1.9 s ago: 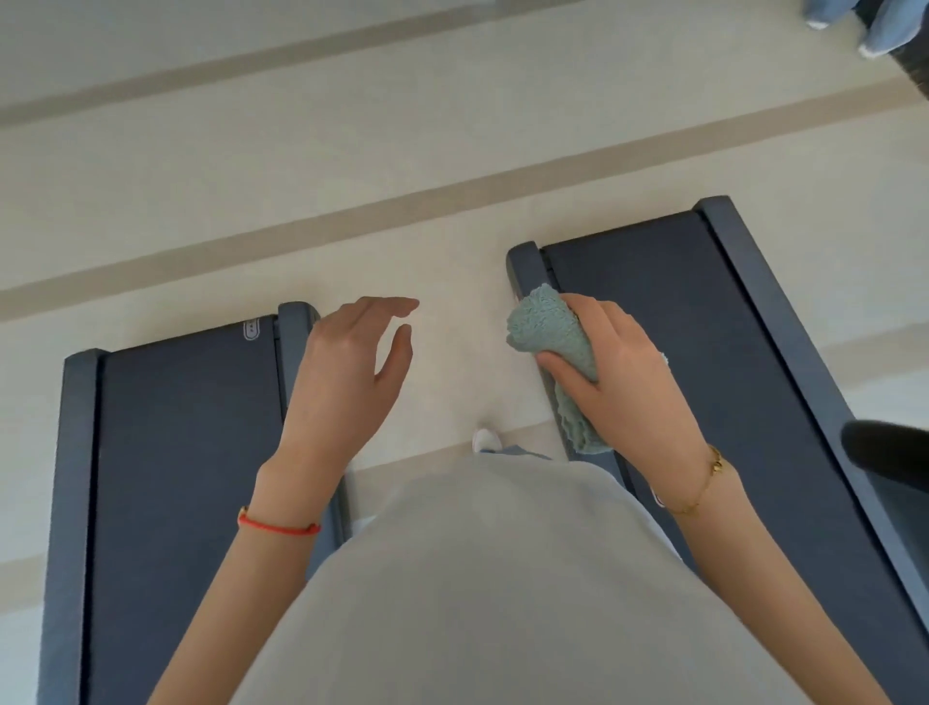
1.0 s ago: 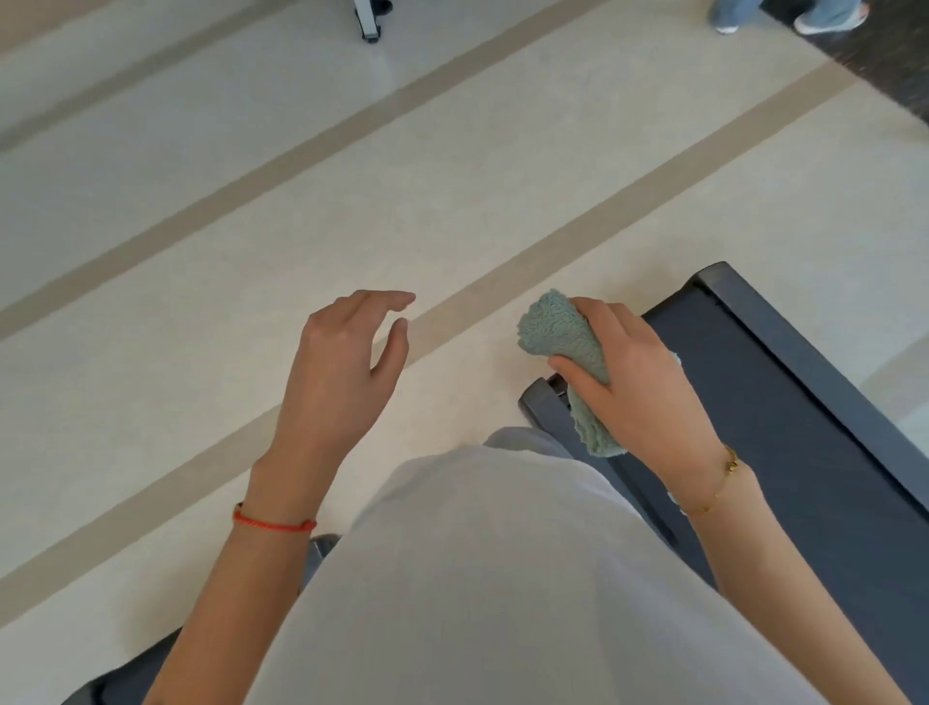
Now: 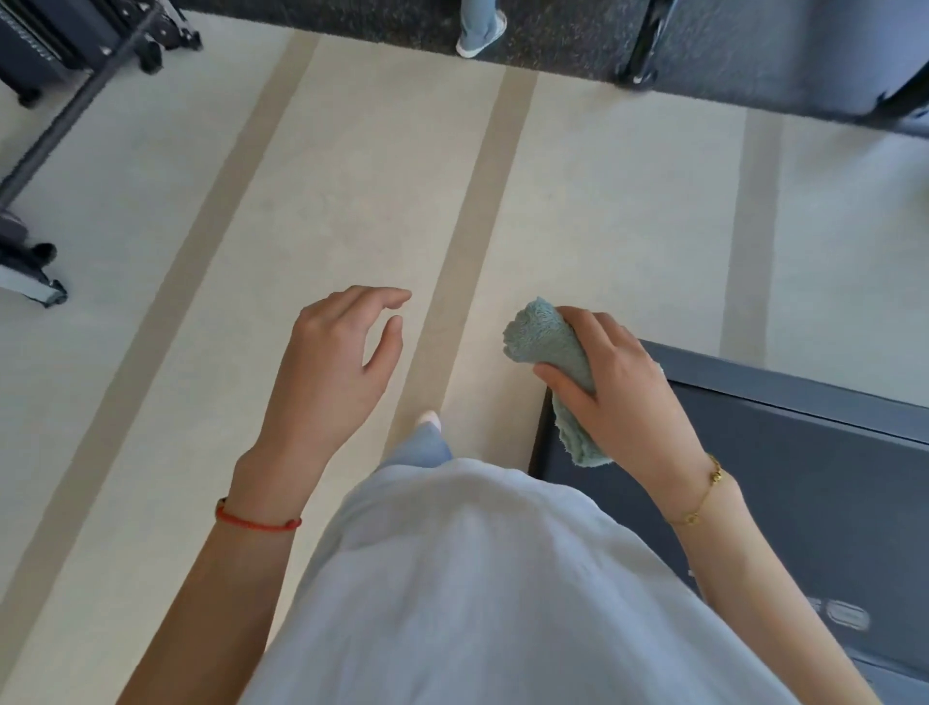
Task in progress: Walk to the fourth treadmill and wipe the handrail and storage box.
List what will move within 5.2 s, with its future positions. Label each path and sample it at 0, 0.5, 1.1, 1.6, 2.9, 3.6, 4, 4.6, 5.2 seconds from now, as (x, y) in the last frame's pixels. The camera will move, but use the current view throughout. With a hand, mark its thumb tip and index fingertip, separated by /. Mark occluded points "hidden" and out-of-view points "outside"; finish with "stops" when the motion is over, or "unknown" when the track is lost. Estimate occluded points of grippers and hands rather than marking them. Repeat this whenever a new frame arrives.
light green cleaning cloth: (557, 363) (622, 131) (777, 18) outside outside outside outside outside outside
left hand: (388, 321)/(400, 301) (502, 50)/(512, 52) outside outside outside outside outside outside outside
right hand: (541, 365)/(553, 322) (609, 124)/(630, 103) (770, 4)/outside outside outside outside outside outside outside

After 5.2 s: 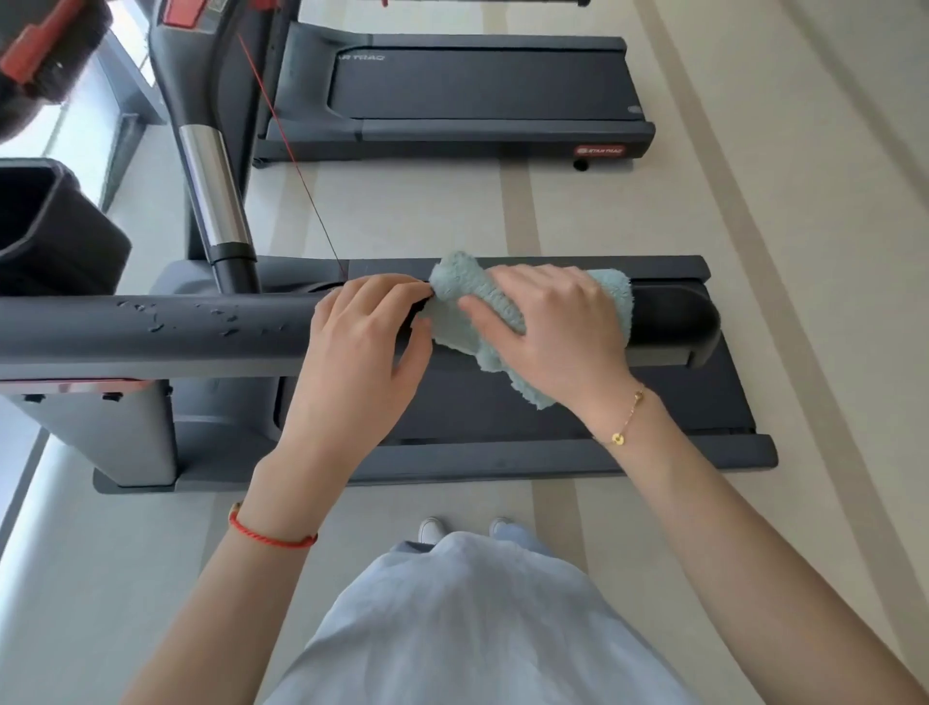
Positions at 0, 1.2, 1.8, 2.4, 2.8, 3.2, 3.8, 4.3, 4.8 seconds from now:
light green cleaning cloth: (499, 314) (658, 317) (643, 314) (681, 310) (633, 314) (579, 320) (318, 326) (191, 327) (133, 332)
left hand: (418, 320)/(425, 295) (558, 297)/(560, 285) (562, 299)/(563, 287) (561, 300)/(561, 290) (562, 298)/(563, 290) (481, 306)/(477, 279) (189, 321)/(193, 287) (54, 293)/(78, 269) (28, 299)/(65, 291)
right hand: (467, 297)/(492, 296) (647, 298)/(651, 290) (633, 289)/(637, 281) (691, 270)/(665, 282) (628, 280)/(626, 281) (564, 293)/(558, 271) (280, 321)/(303, 283) (144, 323)/(183, 282) (87, 331)/(115, 282)

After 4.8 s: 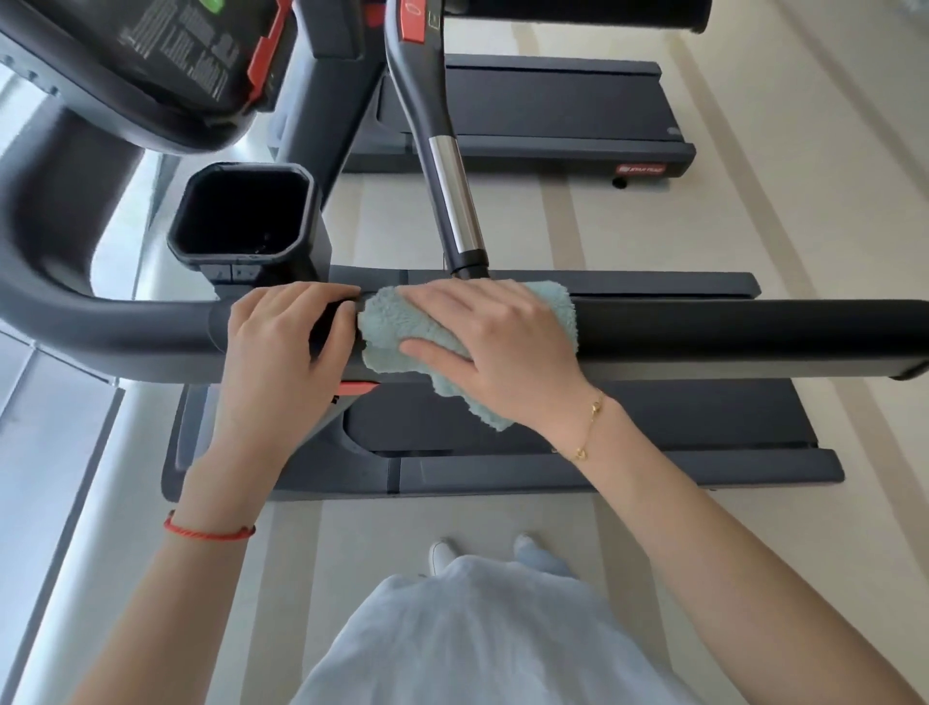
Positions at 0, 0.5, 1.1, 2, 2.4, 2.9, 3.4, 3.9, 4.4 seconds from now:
light green cleaning cloth: (433, 337) (448, 343) (556, 329) (802, 327) (859, 340) (915, 346) (893, 336) (906, 342) (906, 340)
left hand: (340, 303)/(350, 296) (342, 302)/(351, 295) (408, 302)/(412, 294) (657, 302)/(646, 301) (761, 305)/(737, 305) (840, 308)/(798, 301) (845, 309)/(804, 301) (840, 309)/(803, 302) (836, 308)/(803, 302)
right hand: (404, 336)/(408, 289) (426, 347)/(426, 290) (539, 296)/(555, 298) (805, 302)/(798, 298) (851, 328)/(847, 295) outside/(905, 302) (908, 307)/(885, 304) (920, 313)/(901, 305) (926, 310)/(901, 307)

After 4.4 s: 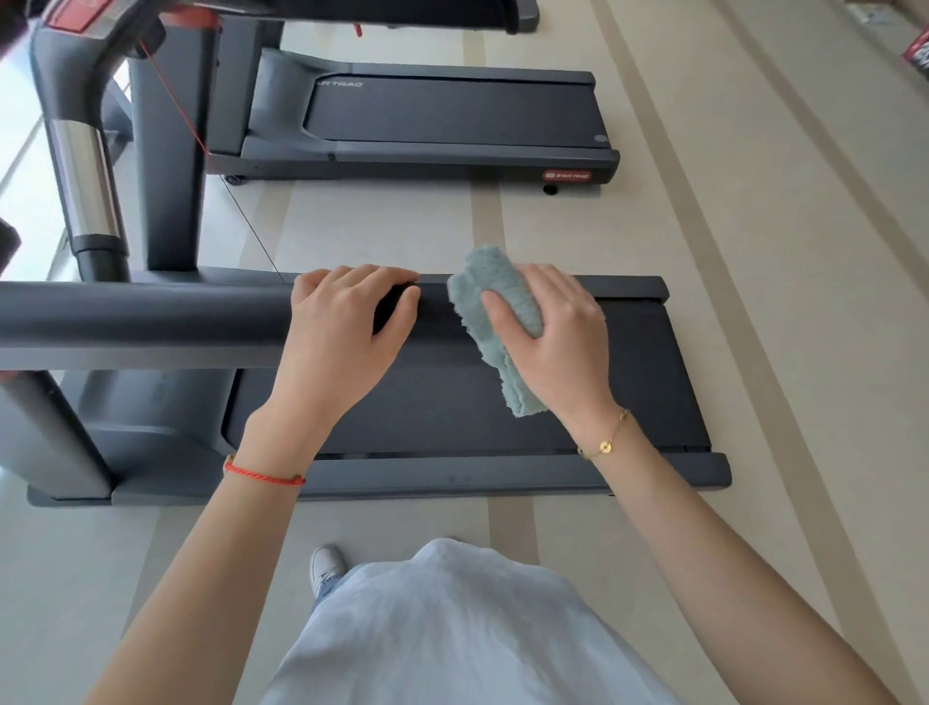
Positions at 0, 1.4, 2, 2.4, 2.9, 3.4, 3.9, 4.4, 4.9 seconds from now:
light green cleaning cloth: (495, 318) (528, 314) (490, 313) (364, 308) (115, 309) outside outside outside outside
left hand: (407, 284)/(412, 281) (408, 286)/(413, 281) (394, 285)/(393, 272) (242, 275)/(256, 282) (11, 275)/(44, 278) outside outside outside outside
right hand: (491, 285)/(503, 285) (525, 268)/(522, 289) (485, 267)/(503, 269) (327, 277)/(368, 272) (59, 289)/(126, 268) outside outside outside outside

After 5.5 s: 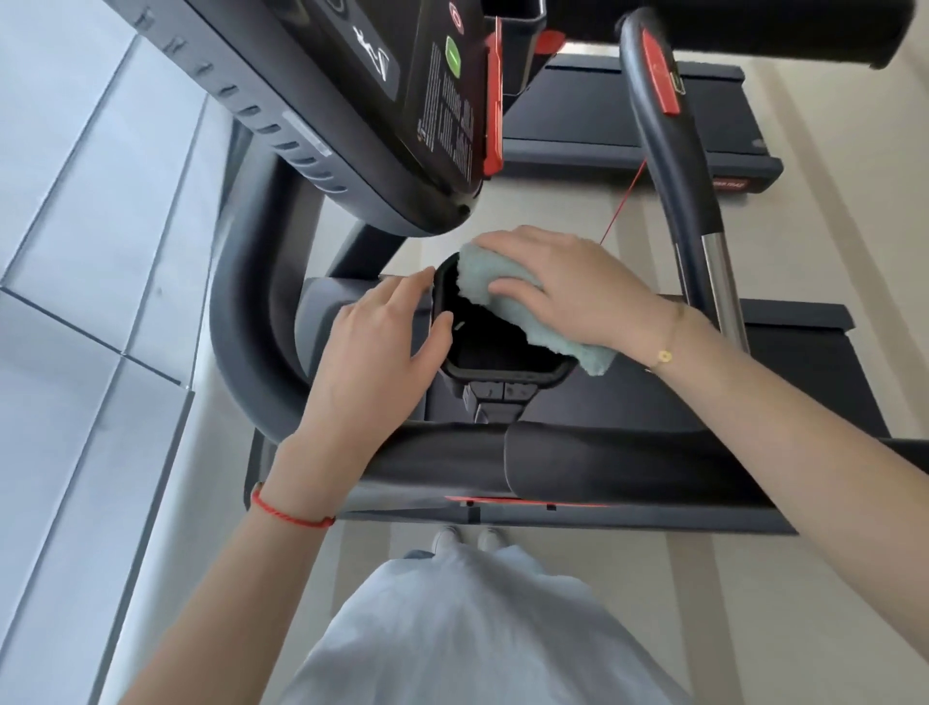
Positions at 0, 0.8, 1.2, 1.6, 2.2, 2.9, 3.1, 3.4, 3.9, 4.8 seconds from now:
light green cleaning cloth: (520, 298) (542, 315) (543, 303) (507, 285) (485, 284) (541, 303) (537, 323) (551, 329) (497, 387) (521, 382)
left hand: (443, 314)/(427, 275) (444, 312)/(430, 269) (443, 311)/(429, 266) (443, 311)/(432, 271) (446, 311)/(430, 282) (446, 310)/(432, 270) (445, 310)/(433, 270) (443, 311)/(432, 273) (421, 304)/(428, 272) (432, 308)/(433, 274)
right hand: (492, 275)/(474, 238) (517, 311)/(523, 239) (519, 287)/(525, 245) (484, 279)/(463, 236) (465, 278)/(428, 254) (518, 289)/(530, 245) (530, 303)/(542, 239) (541, 314)/(556, 243) (457, 392)/(478, 367) (488, 391)/(531, 381)

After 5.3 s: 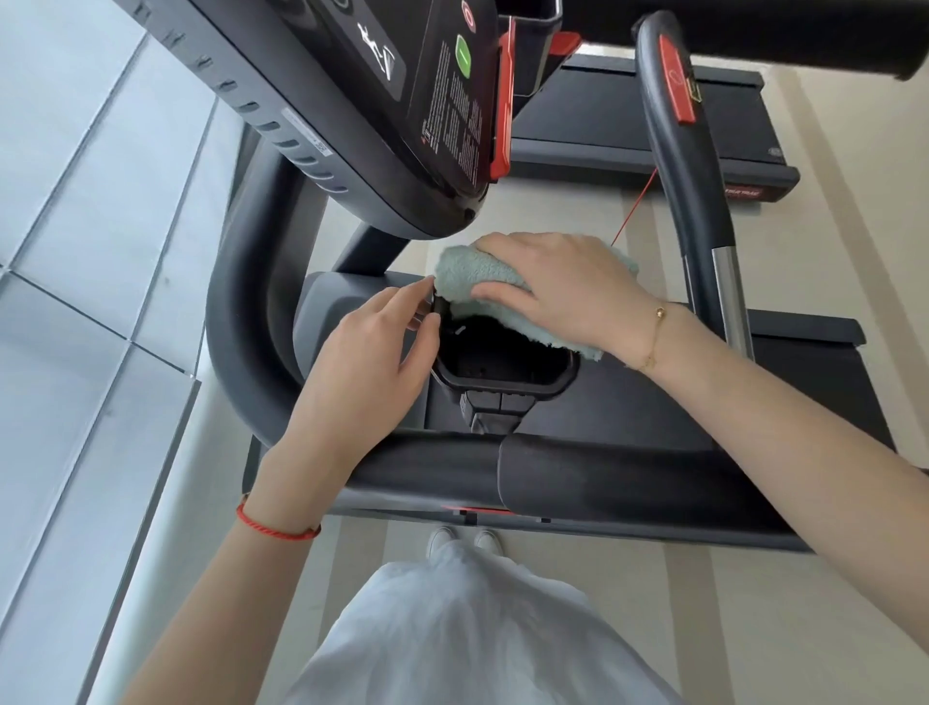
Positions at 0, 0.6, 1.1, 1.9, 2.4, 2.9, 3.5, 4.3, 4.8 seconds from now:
light green cleaning cloth: (501, 288) (539, 295) (540, 317) (535, 312) (500, 298) (513, 297) (546, 330) (503, 380) (574, 288)
right hand: (468, 287)/(474, 245) (518, 272)/(509, 265) (526, 297)/(527, 244) (521, 297)/(517, 251) (484, 287)/(458, 243) (494, 282)/(476, 244) (532, 317)/(551, 253) (465, 392)/(500, 387) (567, 274)/(576, 260)

